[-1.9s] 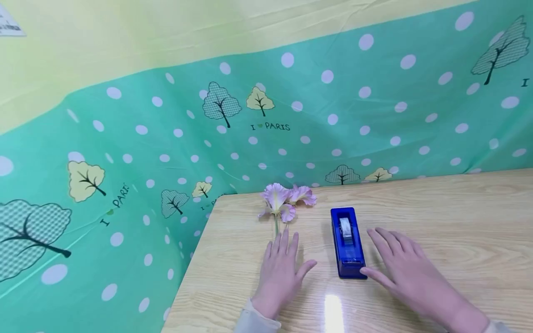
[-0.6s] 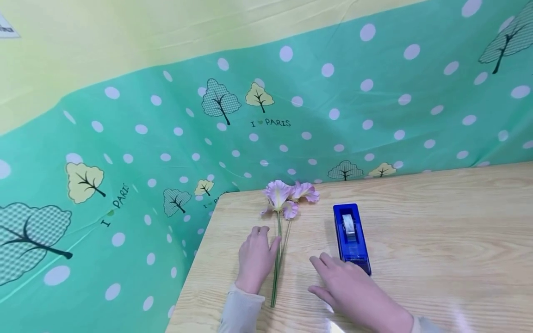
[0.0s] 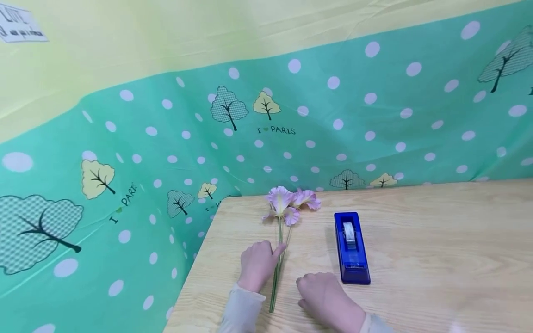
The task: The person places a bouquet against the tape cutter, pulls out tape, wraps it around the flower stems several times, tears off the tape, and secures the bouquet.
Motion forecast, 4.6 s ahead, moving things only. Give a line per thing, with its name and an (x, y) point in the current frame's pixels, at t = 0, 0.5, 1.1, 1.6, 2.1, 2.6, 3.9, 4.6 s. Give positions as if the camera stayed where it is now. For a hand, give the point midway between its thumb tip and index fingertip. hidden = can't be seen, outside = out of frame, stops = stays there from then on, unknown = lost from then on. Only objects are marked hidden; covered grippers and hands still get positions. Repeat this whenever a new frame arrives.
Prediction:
bouquet of pink and purple artificial flowers: (282, 221) (282, 221) (282, 224) (282, 220) (271, 213) (265, 212) (248, 226) (267, 244)
left hand: (276, 255) (279, 259) (278, 265) (277, 262) (277, 257) (279, 252) (276, 248) (291, 259)
right hand: (301, 302) (275, 299) (275, 297) (278, 294) (282, 288) (283, 281) (300, 285) (340, 298)

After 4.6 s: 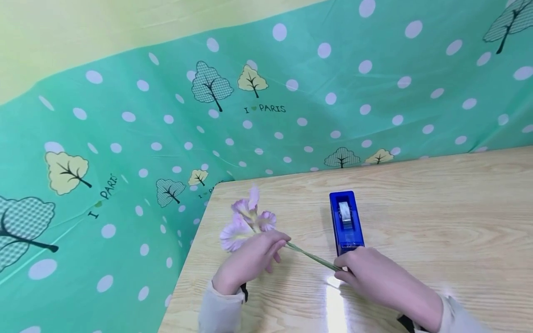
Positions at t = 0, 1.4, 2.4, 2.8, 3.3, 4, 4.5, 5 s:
bouquet of pink and purple artificial flowers: (259, 231) (289, 256) (293, 254) stops
strip of clear tape: hidden hidden hidden hidden (348, 231) (350, 233) (349, 246) (347, 251)
left hand: (284, 245) (329, 268) (334, 263) (337, 262) stops
right hand: (335, 282) (385, 274) (353, 246) (349, 244) (347, 241) (350, 244) (350, 248) (348, 257)

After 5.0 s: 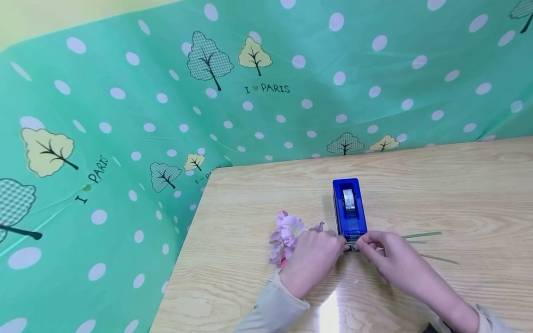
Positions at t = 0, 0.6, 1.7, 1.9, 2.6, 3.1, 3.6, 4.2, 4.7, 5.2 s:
right hand: (353, 248) (354, 252) (355, 252) (356, 252) (366, 256) (369, 256) (371, 255) (363, 249) (359, 252) (360, 252)

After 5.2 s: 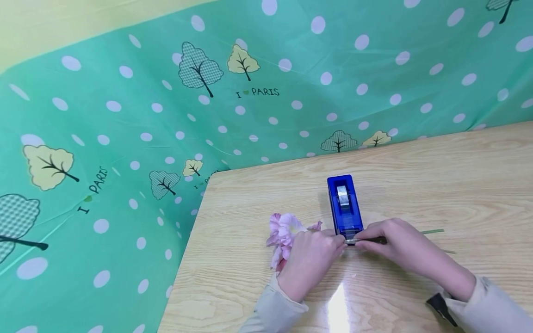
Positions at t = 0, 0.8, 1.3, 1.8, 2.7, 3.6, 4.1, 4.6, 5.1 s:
left hand: (342, 248) (340, 247) (338, 250) (332, 256) (346, 256) (346, 251) (346, 252) (349, 251) (350, 252)

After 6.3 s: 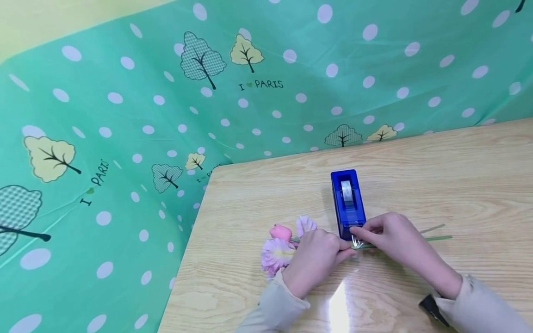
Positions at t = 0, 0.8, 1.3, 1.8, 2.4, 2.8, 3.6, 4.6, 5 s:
bouquet of pink and purple artificial flowers: (297, 247) (298, 247) (298, 245) (298, 246) (302, 249) (295, 246) (273, 232) (259, 237) (256, 235)
strip of clear tape: (356, 240) (356, 241) (356, 239) (356, 239) (360, 246) (360, 244) (335, 224) (320, 221) (317, 220)
left hand: (354, 254) (352, 254) (350, 254) (351, 253) (354, 257) (355, 252) (327, 231) (321, 230) (318, 227)
right hand: (356, 238) (355, 239) (354, 239) (354, 239) (357, 244) (356, 238) (354, 227) (324, 220) (324, 224)

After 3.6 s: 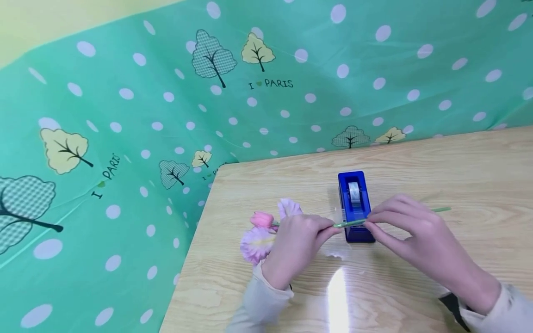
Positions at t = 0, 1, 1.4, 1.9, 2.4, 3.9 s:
bouquet of pink and purple artificial flowers: (281, 231) (267, 236) (264, 234) (264, 232) (273, 230) (274, 233)
strip of clear tape: (343, 225) (329, 221) (326, 220) (326, 216) (331, 215) (333, 220)
left hand: (335, 232) (330, 230) (327, 227) (321, 221) (324, 218) (329, 225)
right hand: (364, 228) (333, 220) (333, 224) (331, 227) (331, 229) (338, 224)

